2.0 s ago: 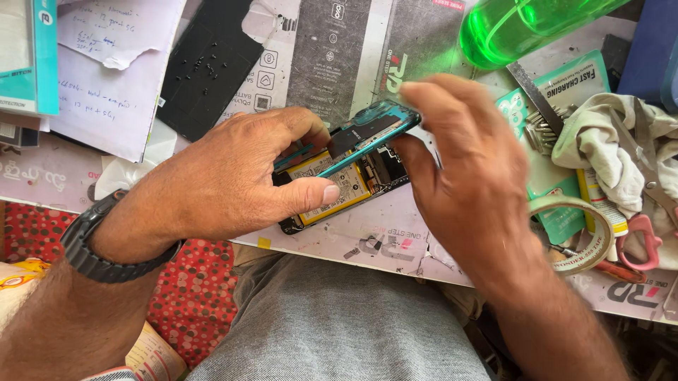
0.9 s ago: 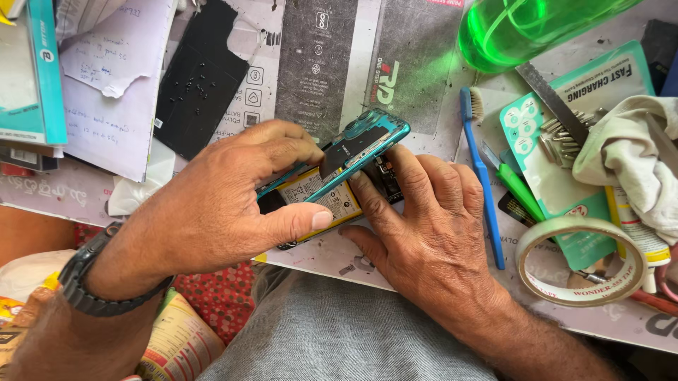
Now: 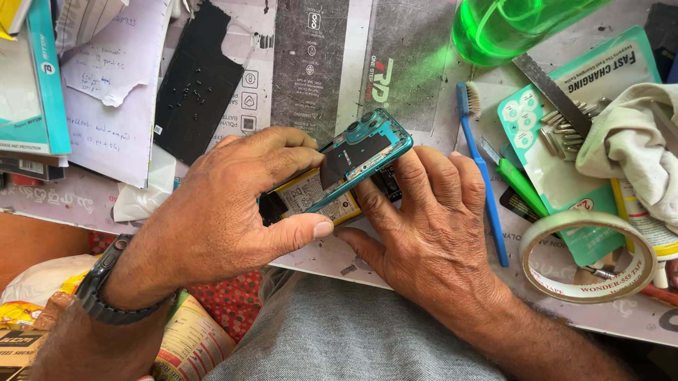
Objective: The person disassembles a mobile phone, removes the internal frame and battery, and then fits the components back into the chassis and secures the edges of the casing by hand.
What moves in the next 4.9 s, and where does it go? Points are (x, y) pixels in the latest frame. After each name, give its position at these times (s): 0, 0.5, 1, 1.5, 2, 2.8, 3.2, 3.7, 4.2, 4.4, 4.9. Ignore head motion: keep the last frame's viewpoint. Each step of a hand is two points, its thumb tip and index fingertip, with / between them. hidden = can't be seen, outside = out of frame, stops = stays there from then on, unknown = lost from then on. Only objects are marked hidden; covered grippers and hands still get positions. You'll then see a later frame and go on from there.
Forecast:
left hand: (322, 231)/(316, 160) (323, 232)/(318, 161) (323, 232)/(320, 169) (322, 230)/(322, 169) (329, 236)/(320, 162) (322, 225)/(318, 169) (321, 226)/(319, 169) (313, 219)/(317, 161) (317, 217)/(318, 160) (319, 220)/(319, 160) (311, 225)/(319, 169)
right hand: (345, 240)/(352, 167) (345, 231)/(358, 162) (345, 234)/(359, 158) (346, 237)/(359, 158) (342, 235)/(350, 175) (353, 219)/(368, 164) (367, 192)/(375, 151) (372, 195)/(380, 158) (366, 194)/(379, 148) (370, 222)/(377, 178) (357, 229)/(350, 175)

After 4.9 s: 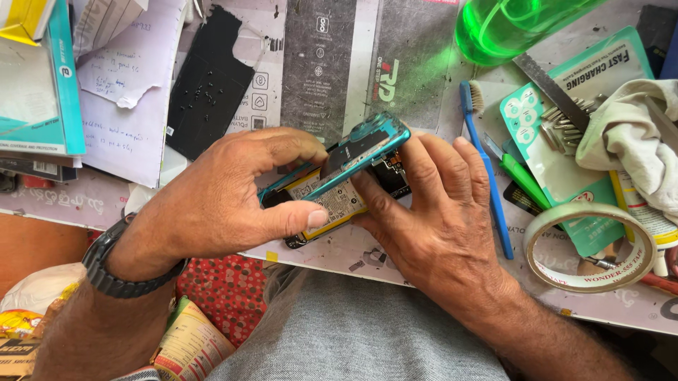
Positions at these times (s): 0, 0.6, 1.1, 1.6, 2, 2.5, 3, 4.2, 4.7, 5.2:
left hand: (317, 219)/(324, 165) (316, 227)/(325, 167) (312, 223)/(326, 166) (325, 224)/(328, 165) (328, 225)/(326, 163) (332, 222)/(327, 161) (330, 224)/(325, 164) (338, 219)/(327, 164) stops
right hand: (361, 224)/(353, 171) (355, 228)/(362, 162) (351, 235)/(352, 164) (348, 236)/(355, 166) (350, 235)/(357, 166) (351, 233)/(358, 166) (354, 235)/(355, 164) (351, 238)/(352, 161) (352, 236)/(355, 165) (354, 233)/(355, 165)

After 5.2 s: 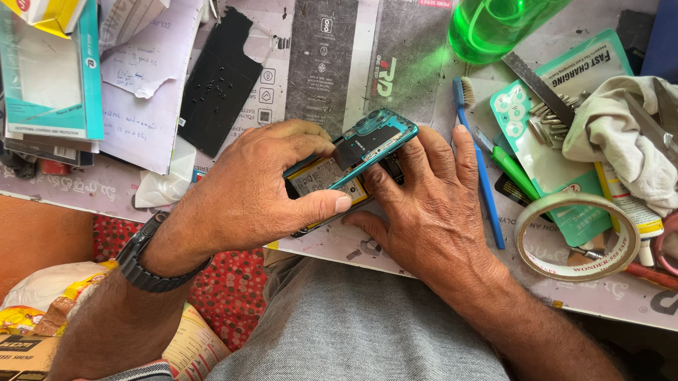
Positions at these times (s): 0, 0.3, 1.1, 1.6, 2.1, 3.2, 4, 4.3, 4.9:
teal phone inner frame: (343, 158) (345, 159) (345, 159) (340, 157) (338, 158) (326, 167) (332, 160) (327, 150) (334, 149)
left hand: (342, 205)/(332, 154) (345, 206)/(335, 153) (349, 205)/(330, 157) (348, 205)/(326, 155) (342, 211)/(323, 156) (336, 221)/(303, 142) (342, 206)/(311, 150) (334, 203)/(311, 151) (334, 199)/(318, 148)
right hand: (355, 223)/(357, 155) (354, 221)/(356, 157) (347, 219)/(355, 163) (360, 213)/(356, 162) (361, 211)/(359, 171) (366, 215)/(347, 160) (365, 205)/(353, 159) (353, 206)/(353, 156) (359, 213)/(353, 140)

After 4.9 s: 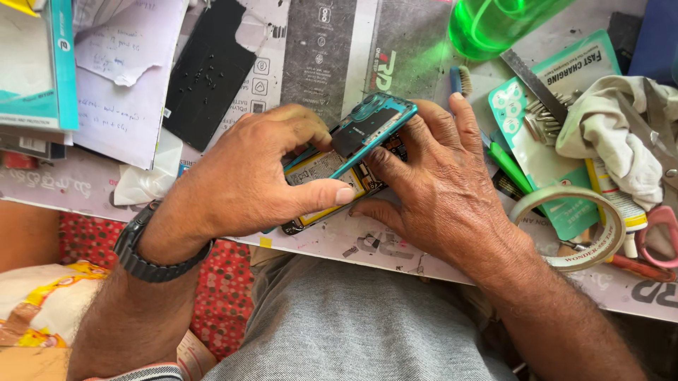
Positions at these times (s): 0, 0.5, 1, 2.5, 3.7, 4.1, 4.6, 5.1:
teal phone inner frame: (342, 149) (342, 155) (336, 154) (329, 152) (331, 156) (331, 157) (328, 158) (325, 159)
left hand: (344, 199)/(324, 148) (342, 199)/(325, 156) (335, 202)/(328, 155) (326, 198)/(331, 154) (328, 195)/(336, 161) (327, 196)/(334, 164) (325, 198)/(331, 165) (324, 198)/(326, 163)
right hand: (362, 215)/(358, 141) (368, 204)/(368, 139) (373, 204)/(372, 131) (369, 225)/(361, 151) (369, 223)/(363, 146) (369, 223)/(360, 141) (367, 208)/(363, 153) (376, 175)/(383, 166)

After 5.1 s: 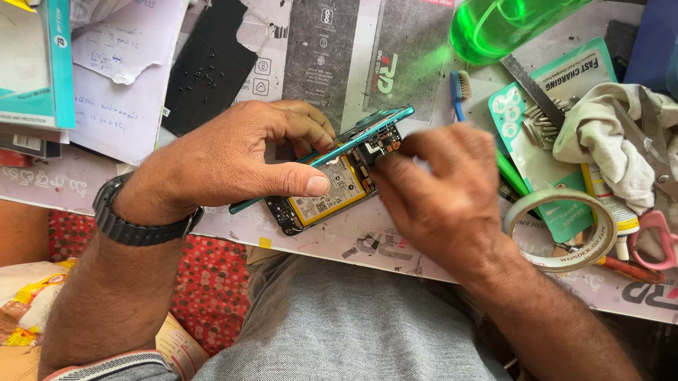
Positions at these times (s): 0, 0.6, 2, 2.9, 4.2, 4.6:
left hand: (322, 194)/(325, 159) (316, 191)/(326, 159) (312, 206)/(323, 151) (323, 215)/(322, 158) (332, 206)/(325, 152) (332, 206)/(324, 152)
right hand: (376, 172)/(383, 162) (339, 228)/(348, 159) (346, 235)/(352, 161) (355, 234)/(355, 148) (359, 232)/(362, 140) (360, 232)/(364, 137)

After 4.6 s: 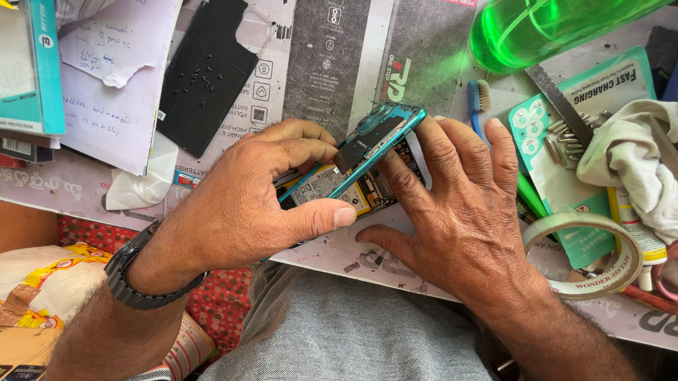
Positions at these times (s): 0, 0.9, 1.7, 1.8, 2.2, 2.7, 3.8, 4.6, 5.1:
teal phone inner frame: (346, 167) (348, 167) (353, 168) (354, 168) (356, 168) (353, 169) (355, 167) (353, 171) (356, 182)
left hand: (346, 221)/(338, 159) (350, 220)/(339, 156) (353, 222)/(341, 159) (353, 222)/(341, 159) (354, 221)/(344, 159) (351, 223)/(342, 161) (354, 224)/(344, 162) (356, 223)/(342, 161) (357, 236)/(339, 144)
right hand: (370, 241)/(381, 144) (357, 246)/(355, 156) (355, 244)/(354, 158) (355, 245)/(355, 157) (354, 242)/(354, 157) (355, 240)/(361, 161) (347, 246)/(357, 160) (348, 258)/(369, 163) (369, 283)/(385, 198)

